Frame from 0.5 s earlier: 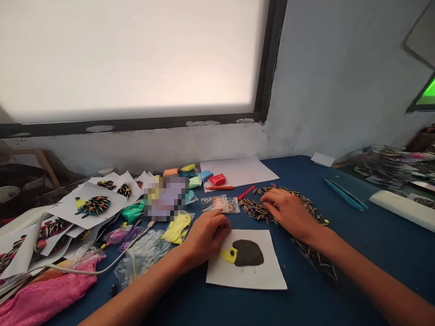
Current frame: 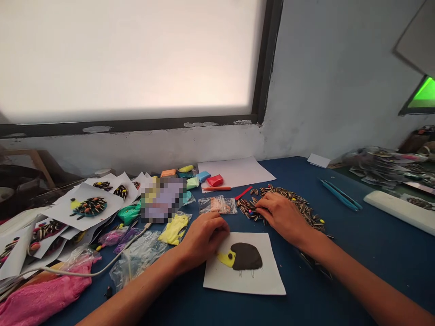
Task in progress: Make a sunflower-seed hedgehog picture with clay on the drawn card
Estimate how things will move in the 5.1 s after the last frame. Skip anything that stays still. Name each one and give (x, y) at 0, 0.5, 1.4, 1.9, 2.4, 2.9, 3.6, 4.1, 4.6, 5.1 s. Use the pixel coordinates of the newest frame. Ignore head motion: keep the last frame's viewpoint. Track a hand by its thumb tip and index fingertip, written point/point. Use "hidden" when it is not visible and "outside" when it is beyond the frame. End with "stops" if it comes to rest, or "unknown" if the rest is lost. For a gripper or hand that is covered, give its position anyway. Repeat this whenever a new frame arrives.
striped sunflower seed: hidden (264, 220) (252, 225) (253, 223) (253, 221) (254, 219) (237, 245) stops
right hand: (253, 210)/(251, 200) (269, 219)/(272, 231) (256, 222)/(249, 227) (254, 235)/(250, 245) (255, 235)/(252, 240) (264, 219)/(261, 225) (241, 240)/(233, 249) (241, 242)/(234, 249) (241, 242)/(236, 251) (240, 242)/(235, 254)

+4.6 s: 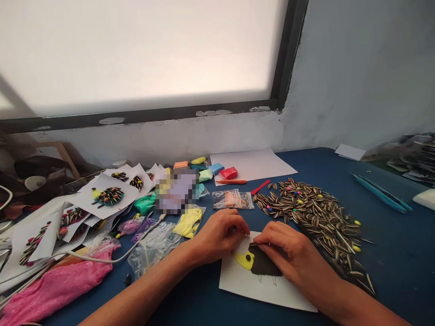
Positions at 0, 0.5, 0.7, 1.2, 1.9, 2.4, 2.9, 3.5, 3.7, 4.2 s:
striped sunflower seed: hidden hidden hidden hidden (287, 218) (288, 218) (261, 247) (253, 248) stops
right hand: (262, 241)/(255, 251) (260, 242)/(254, 254) (270, 230)/(254, 228) (268, 210)/(265, 214) (288, 216)/(284, 219) (293, 216)/(284, 218) (267, 244)/(265, 256) (260, 246)/(255, 255) stops

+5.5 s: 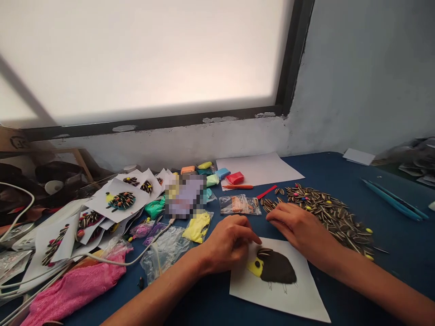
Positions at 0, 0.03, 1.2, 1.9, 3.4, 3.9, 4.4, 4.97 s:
striped sunflower seed: hidden hidden hidden hidden (288, 236) (287, 232) (278, 250) (270, 252)
right hand: (271, 220)/(267, 225) (272, 223)/(268, 227) (275, 247)/(268, 259) (291, 222)/(282, 225) (289, 233)/(285, 238) (289, 229)/(284, 238) (282, 250)/(285, 263) (278, 252)/(272, 261)

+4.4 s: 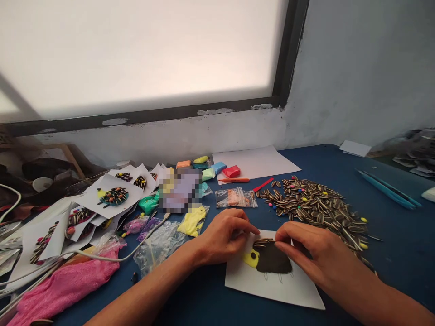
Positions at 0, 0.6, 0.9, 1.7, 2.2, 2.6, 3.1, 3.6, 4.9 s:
striped sunflower seed: (274, 241) (267, 243) stops
striped sunflower seed: hidden hidden hidden hidden hidden (284, 213) (269, 253) (262, 249) (264, 250)
right hand: (278, 241)/(281, 253) (274, 242)/(269, 251) (272, 242)/(264, 252) (291, 213)/(286, 218) (284, 212)/(279, 217) (287, 217)/(280, 214) (276, 252)/(271, 262) (269, 249)/(266, 261) (299, 214)/(293, 218)

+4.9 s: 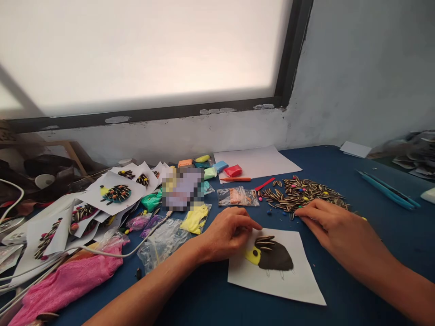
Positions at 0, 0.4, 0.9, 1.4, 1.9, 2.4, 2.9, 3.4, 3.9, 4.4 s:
striped sunflower seed: hidden hidden (292, 226) (278, 242) (272, 260) (267, 253) stops
right hand: (301, 213)/(295, 217) (296, 211)/(294, 223) (292, 227)/(286, 225) (291, 246)/(275, 246) (278, 258)/(275, 270) (276, 254)/(267, 260) (275, 252)/(269, 262) (277, 250)/(271, 265) (305, 218)/(300, 220) (290, 207)/(286, 213)

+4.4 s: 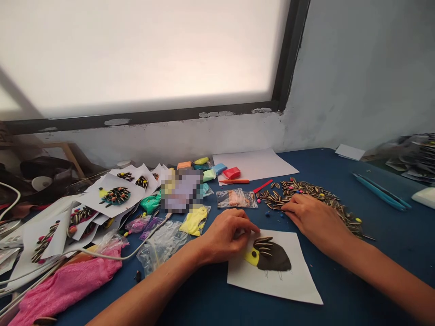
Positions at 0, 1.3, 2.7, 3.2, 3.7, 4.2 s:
striped sunflower seed: hidden hidden (286, 230) (269, 259) (266, 257) (265, 257)
right hand: (287, 209)/(284, 215) (278, 209)/(274, 214) (289, 232)/(283, 236) (279, 259)/(269, 266) (273, 257)/(267, 266) (274, 256)/(269, 270)

